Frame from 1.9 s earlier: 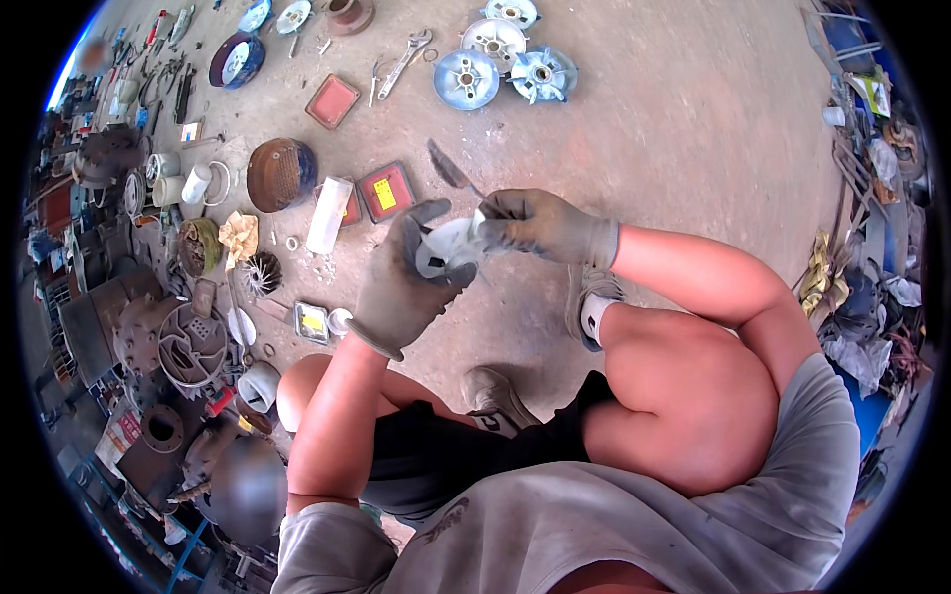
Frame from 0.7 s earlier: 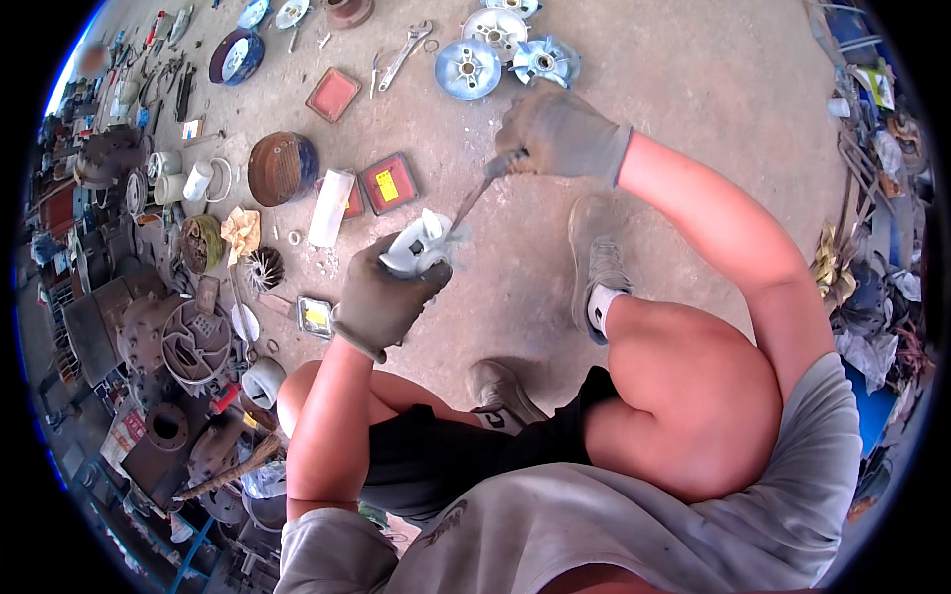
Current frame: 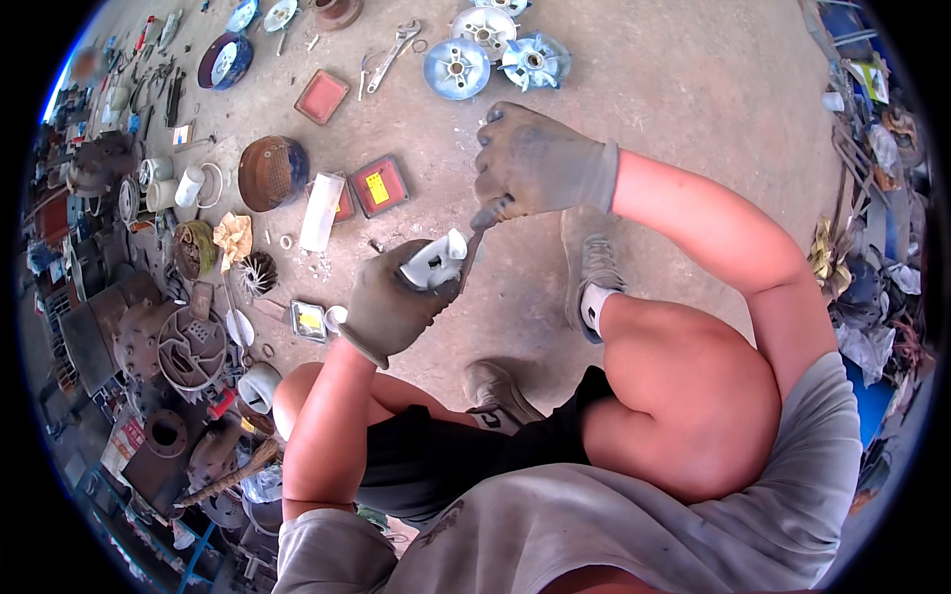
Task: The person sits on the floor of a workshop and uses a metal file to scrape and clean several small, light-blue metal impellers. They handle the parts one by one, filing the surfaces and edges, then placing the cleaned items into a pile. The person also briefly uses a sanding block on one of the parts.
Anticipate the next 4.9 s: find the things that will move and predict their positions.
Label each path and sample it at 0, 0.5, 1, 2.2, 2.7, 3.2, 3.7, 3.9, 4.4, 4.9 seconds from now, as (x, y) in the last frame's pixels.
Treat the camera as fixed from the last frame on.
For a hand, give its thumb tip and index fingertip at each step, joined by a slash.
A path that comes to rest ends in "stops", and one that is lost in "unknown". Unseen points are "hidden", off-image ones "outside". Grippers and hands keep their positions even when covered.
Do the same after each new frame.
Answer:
metal file: (474, 247) (480, 230) (480, 236) (435, 187) (422, 204) (423, 220) (452, 156) (430, 191) (474, 132) (399, 204)
small whitish-blue impeller: (435, 261) (456, 251) (438, 251) (397, 233) (414, 222) (399, 211) (406, 212) (405, 209) (406, 210) (431, 242)
left hand: (455, 281)/(441, 251) (461, 279)/(454, 245) (462, 277)/(450, 236) (422, 252)/(402, 227) (432, 228)/(411, 216) (423, 226)/(401, 216) (427, 228)/(408, 215) (427, 219)/(413, 209) (429, 226)/(413, 208) (465, 248)/(433, 222)
right hand: (492, 212)/(506, 185) (497, 223)/(513, 195) (493, 218)/(513, 188) (459, 176)/(486, 169) (445, 227)/(454, 242) (451, 217)/(458, 236) (459, 183)/(464, 202) (459, 210)/(462, 220) (487, 144)/(489, 148) (441, 221)/(444, 205)

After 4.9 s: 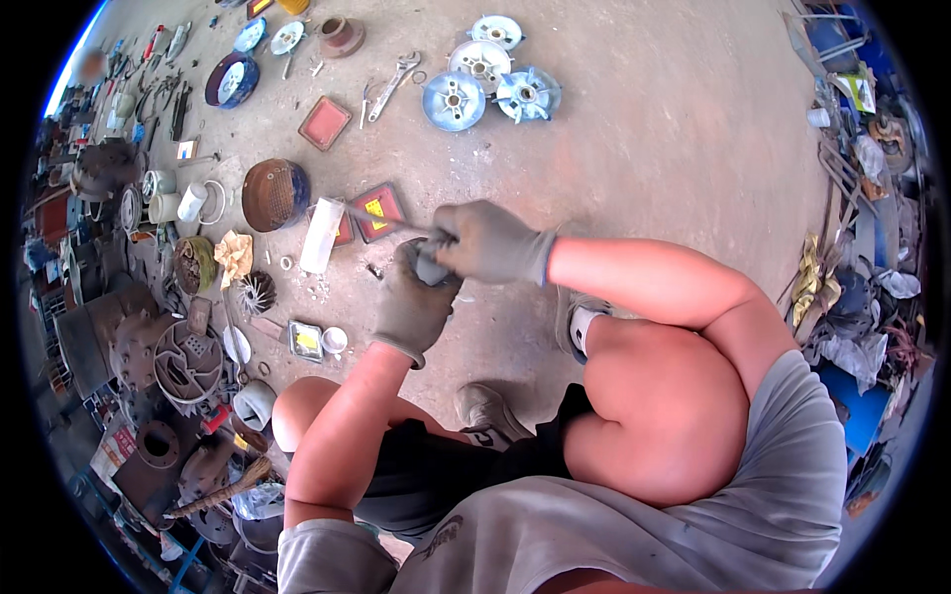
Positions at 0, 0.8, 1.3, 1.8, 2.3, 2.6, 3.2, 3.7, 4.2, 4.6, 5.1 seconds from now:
metal file: (404, 226) (507, 173) (424, 188) (342, 208) (272, 230) (254, 287) (212, 303) (267, 334) (290, 301) (372, 221) (432, 281)
small whitish-blue impeller: (431, 264) (488, 76) stops
light-blue finned impeller: (287, 37) (287, 37) (287, 37) (287, 37) (287, 37) (287, 37) (286, 20) (276, 250) (303, 267) (416, 148) (626, 246)
left hand: (465, 270)/(435, 244) (393, 277)/(365, 245) (429, 199)/(409, 173) (342, 190)/(307, 178) (286, 222)/(293, 215) (229, 259)/(241, 249) (206, 274)/(222, 259) (239, 305)/(272, 286) (284, 261)/(295, 251) (365, 176)/(409, 144) (516, 335)/(569, 197)
right hand: (443, 243)/(446, 228) (514, 182)/(529, 188) (444, 191)/(444, 177) (367, 206)/(373, 194) (305, 230)/(309, 223) (269, 102)/(275, 83) (296, 20)/(303, 9) (257, 205)/(273, 218) (317, 219)/(320, 249) (431, 219)/(442, 199) (565, 276)/(573, 302)

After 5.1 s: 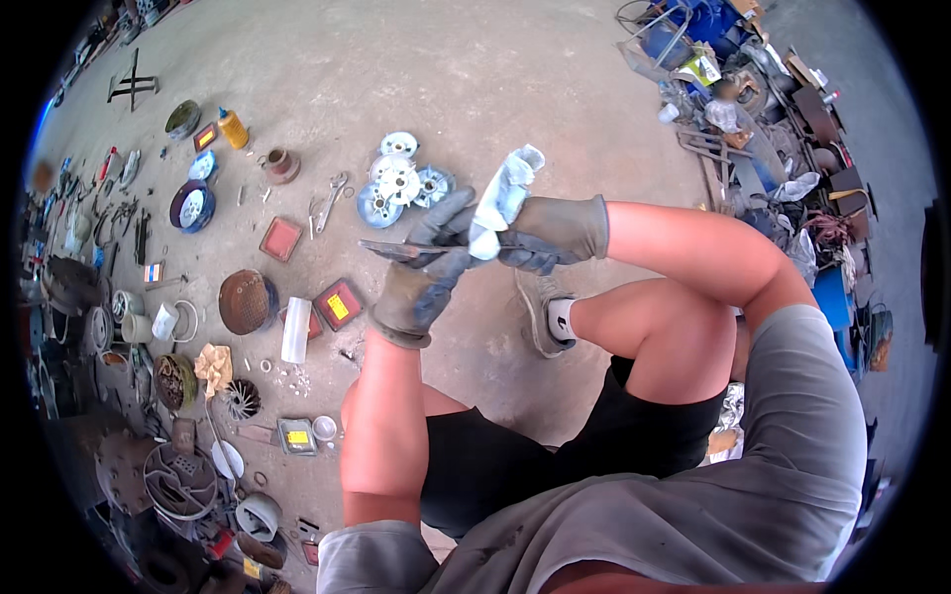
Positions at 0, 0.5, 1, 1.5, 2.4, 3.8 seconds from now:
metal file: (418, 249) (518, 262) (519, 264) (457, 267) (432, 167) (478, 212)
light-blue finned impeller: (505, 202) (592, 227) (565, 207) (511, 184) (466, 217) (483, 258)
left hand: (469, 247)/(472, 194) (592, 282)/(579, 224) (583, 246)/(546, 227) (468, 235)/(478, 226) (466, 230)/(444, 232) (477, 261)/(466, 254)
right hand: (484, 237)/(495, 253) (564, 280)/(558, 325) (558, 264)/(579, 282) (496, 259)/(540, 270) (476, 169)/(461, 180) (486, 198)/(496, 193)

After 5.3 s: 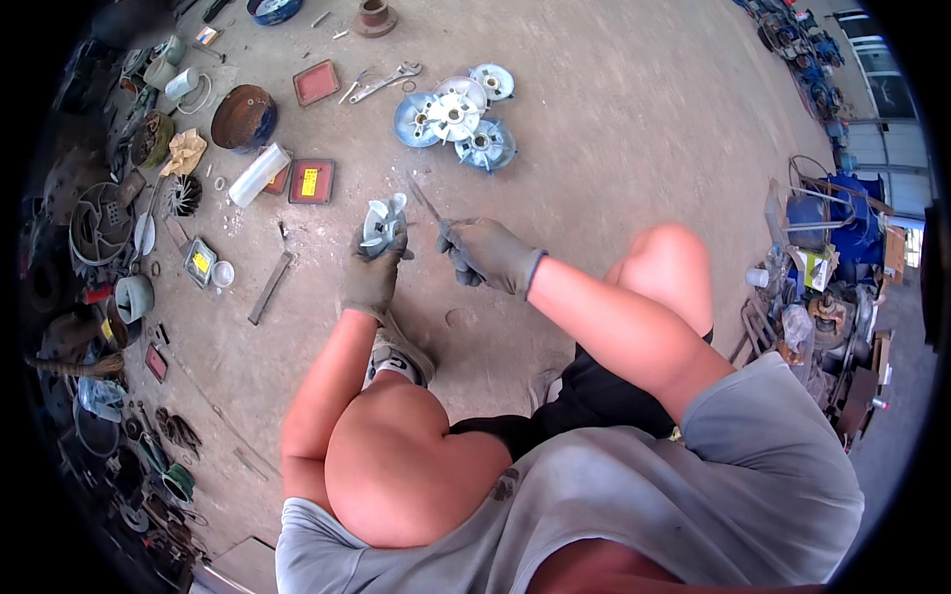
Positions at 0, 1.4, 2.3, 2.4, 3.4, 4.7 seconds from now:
metal file: (434, 212) (386, 244) (387, 216) (380, 216) (414, 231) (470, 243)
light-blue finned impeller: (383, 224) (363, 226) (357, 224) (359, 226) (381, 233) (387, 245)
left hand: (407, 233)/(396, 216) (373, 249)/(367, 226) (362, 240)/(357, 222) (357, 243)/(352, 225) (364, 238)/(371, 218) (365, 237)/(375, 225)
right hand: (443, 224)/(439, 250) (386, 238)/(384, 265) (393, 222)/(401, 251) (385, 227)/(391, 257) (437, 238)/(456, 261) (492, 256)/(502, 257)

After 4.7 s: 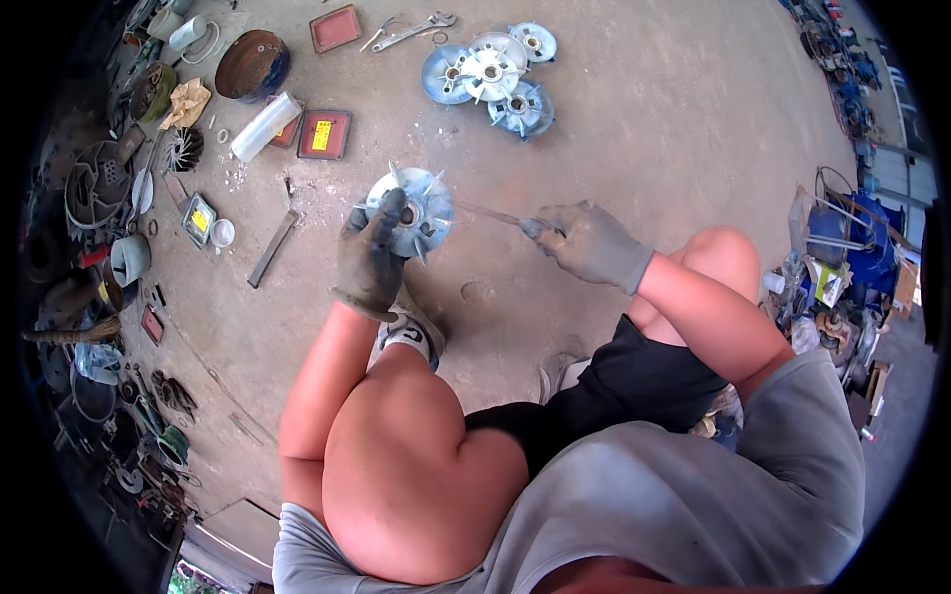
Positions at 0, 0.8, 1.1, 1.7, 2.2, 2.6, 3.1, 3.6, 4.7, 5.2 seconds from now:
metal file: (502, 217) (466, 199) (454, 207) (456, 200) (507, 227) (475, 217) hidden hidden hidden hidden
light-blue finned impeller: (409, 212) (418, 213) (417, 206) (440, 215) (354, 183) (363, 170) (358, 173) (359, 185) stops
left hand: (384, 201)/(396, 188) (398, 197)/(419, 185) (402, 193)/(417, 185) (417, 195)/(439, 193) (321, 177)/(348, 163) (322, 169)/(346, 154) (318, 172)/(334, 161) (323, 181)/(340, 171) (342, 184)/(340, 169) (357, 202)/(333, 178)
right hand: (526, 235)/(535, 236) (492, 211)/(505, 210) (481, 230)/(496, 248) (484, 217)/(494, 228) (512, 226)/(528, 251) (490, 225)/(498, 236) outside (656, 221)/(646, 218) (542, 322)/(544, 325) (508, 294)/(513, 296)

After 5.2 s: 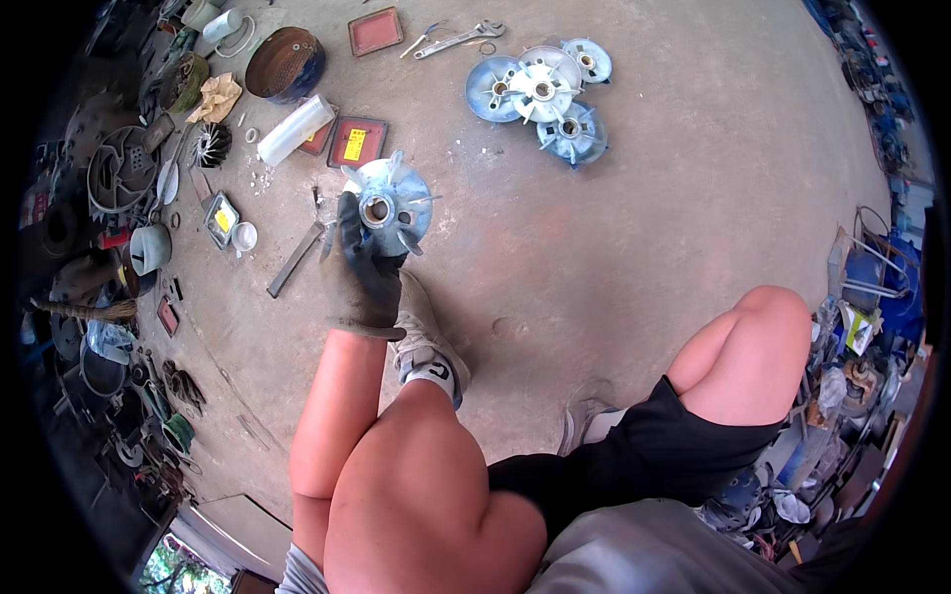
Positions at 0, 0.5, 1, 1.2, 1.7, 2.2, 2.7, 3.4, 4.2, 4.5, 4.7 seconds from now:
metal file: hidden hidden (646, 131) (482, 239) (535, 250) (546, 228) (455, 226) (442, 234) (523, 258) (471, 246) (498, 273)
light-blue finned impeller: (386, 206) (388, 207) (405, 209) (414, 211) (435, 256) (437, 250) (423, 209) (421, 215) (412, 203) (438, 229) (432, 226)
left hand: (383, 227)/(360, 196) (369, 217)/(352, 188) (401, 233)/(373, 180) (402, 213)/(391, 191) (408, 224)/(421, 223) (415, 225)/(425, 229) (377, 190)/(412, 192) (368, 196)/(403, 193) (368, 198)/(399, 188) (411, 228)/(432, 223) (404, 222)/(428, 226)
right hand: (543, 343)/(547, 342) (682, 182)/(656, 198) (656, 186)/(641, 235) (517, 266)/(523, 267) (573, 263)/(577, 245) (574, 240)/(584, 249) (480, 250)/(488, 263) (476, 237)/(490, 240) (543, 265)/(551, 272) (482, 253)/(489, 263) (506, 283)/(511, 288)

